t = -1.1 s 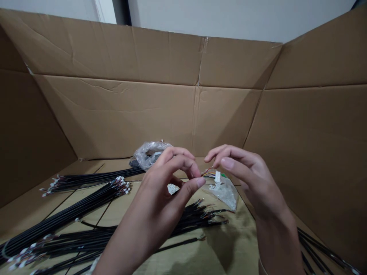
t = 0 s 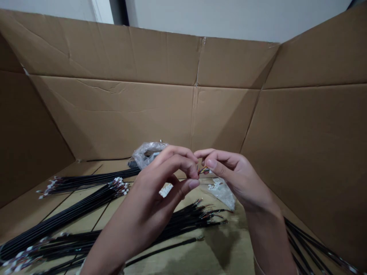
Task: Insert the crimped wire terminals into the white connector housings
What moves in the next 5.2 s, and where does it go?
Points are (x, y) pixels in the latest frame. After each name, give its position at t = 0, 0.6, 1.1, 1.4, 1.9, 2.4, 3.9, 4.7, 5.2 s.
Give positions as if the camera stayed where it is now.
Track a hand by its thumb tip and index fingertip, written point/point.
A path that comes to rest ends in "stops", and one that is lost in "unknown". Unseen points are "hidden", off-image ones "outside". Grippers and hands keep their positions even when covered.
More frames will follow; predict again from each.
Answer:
black cable with coloured wires and white connector: (200, 172) (201, 170) (191, 166) (195, 171) (191, 166) (191, 171) (194, 174) (186, 174) (186, 169)
left hand: (196, 176)/(200, 185) (196, 175)/(200, 189) (192, 167)/(193, 176) (195, 174)/(193, 186) (184, 164)/(187, 174) (187, 167)/(188, 181) (192, 176)/(197, 186) (185, 158)/(189, 174) (187, 159)/(189, 168)
right hand: (201, 160)/(194, 164) (199, 158)/(196, 170) (196, 154)/(189, 158) (198, 157)/(193, 170) (195, 160)/(199, 174) (198, 160)/(186, 163) (197, 166)/(193, 179) (192, 165)/(189, 174) (192, 162)/(187, 169)

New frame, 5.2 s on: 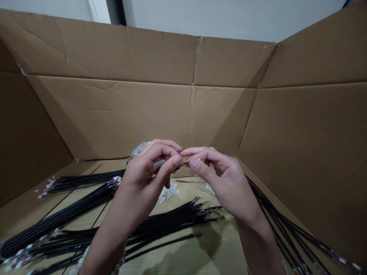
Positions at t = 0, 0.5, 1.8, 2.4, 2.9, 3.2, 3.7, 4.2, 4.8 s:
black cable with coloured wires and white connector: (181, 165) (185, 163) (182, 169) (189, 173) (193, 184) (194, 177) (190, 169) (180, 169) (190, 162)
left hand: (182, 156)/(184, 164) (179, 162)/(186, 170) (182, 163)/(189, 171) (192, 168)/(196, 177) (202, 184)/(201, 192) (199, 176)/(196, 186) (192, 171)/(195, 178) (207, 174)/(199, 170) (183, 167)/(189, 172)
right hand: (187, 159)/(182, 166) (185, 161)/(183, 168) (190, 155)/(184, 159) (191, 166)/(193, 174) (191, 176)/(193, 184) (200, 162)/(201, 166) (194, 165)/(194, 172) (196, 156)/(190, 155) (194, 157)/(190, 159)

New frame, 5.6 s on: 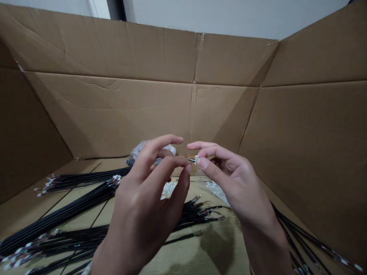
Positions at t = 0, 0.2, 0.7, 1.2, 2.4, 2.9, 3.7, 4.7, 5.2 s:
black cable with coloured wires and white connector: (187, 159) (187, 159) (188, 159) (185, 159) (183, 158) (181, 158) (170, 164) (171, 172) (186, 162)
left hand: (182, 166)/(188, 172) (183, 164)/(188, 170) (183, 162)/(188, 168) (202, 168)/(194, 168) (181, 157)/(184, 157) (180, 156)/(187, 166) (180, 162)/(191, 162) (185, 167)/(190, 176) (183, 168)/(190, 178)
right hand: (194, 156)/(194, 166) (195, 157)/(194, 165) (193, 157)/(194, 166) (190, 159)/(192, 164) (191, 157)/(193, 164) (190, 151)/(183, 149) (193, 158)/(192, 168) (196, 156)/(198, 175) (195, 157)/(200, 179)

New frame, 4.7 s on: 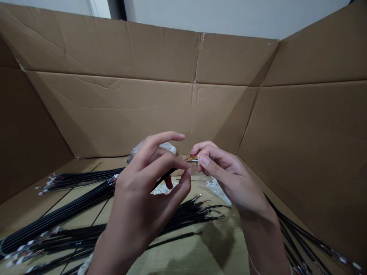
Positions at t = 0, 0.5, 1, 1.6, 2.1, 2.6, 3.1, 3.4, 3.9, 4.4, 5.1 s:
black cable with coloured wires and white connector: (172, 170) (187, 161) (188, 161) (190, 162) (177, 170) (177, 170) (174, 169) (171, 169) (174, 169) (189, 160) (179, 189)
left hand: (186, 166)/(191, 175) (184, 167)/(191, 177) (184, 166)/(191, 178) (185, 167)/(193, 177) (186, 168)/(195, 175) (185, 168)/(194, 173) (183, 164)/(192, 169) (182, 158)/(188, 161) (182, 166)/(192, 155) (186, 164)/(196, 166) (196, 167)/(206, 191)
right hand: (197, 155)/(198, 173) (196, 156)/(201, 178) (196, 158)/(200, 174) (197, 160)/(204, 179) (198, 159)/(203, 179) (198, 159)/(202, 179) (197, 158)/(198, 174) (198, 158)/(199, 175) (198, 154)/(198, 169) (199, 154)/(196, 163) (200, 154)/(200, 168)

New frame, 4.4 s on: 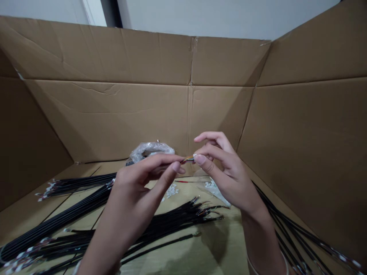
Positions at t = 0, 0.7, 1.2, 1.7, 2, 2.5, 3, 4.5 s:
black cable with coloured wires and white connector: (182, 162) (172, 191) (167, 191) (166, 190) (165, 191) (195, 166) (192, 170) hidden
left hand: (179, 166)/(189, 167) (189, 169)/(199, 192) (189, 170)/(197, 200) (184, 168)/(188, 181) (190, 169)/(187, 180) (200, 173)/(196, 178) (202, 174)/(194, 179) (139, 132)/(137, 118)
right hand: (192, 156)/(190, 165) (193, 156)/(193, 169) (192, 154)/(190, 166) (195, 153)/(193, 165) (197, 152)/(194, 164) (179, 161)/(160, 148) (191, 147)/(166, 136) unknown

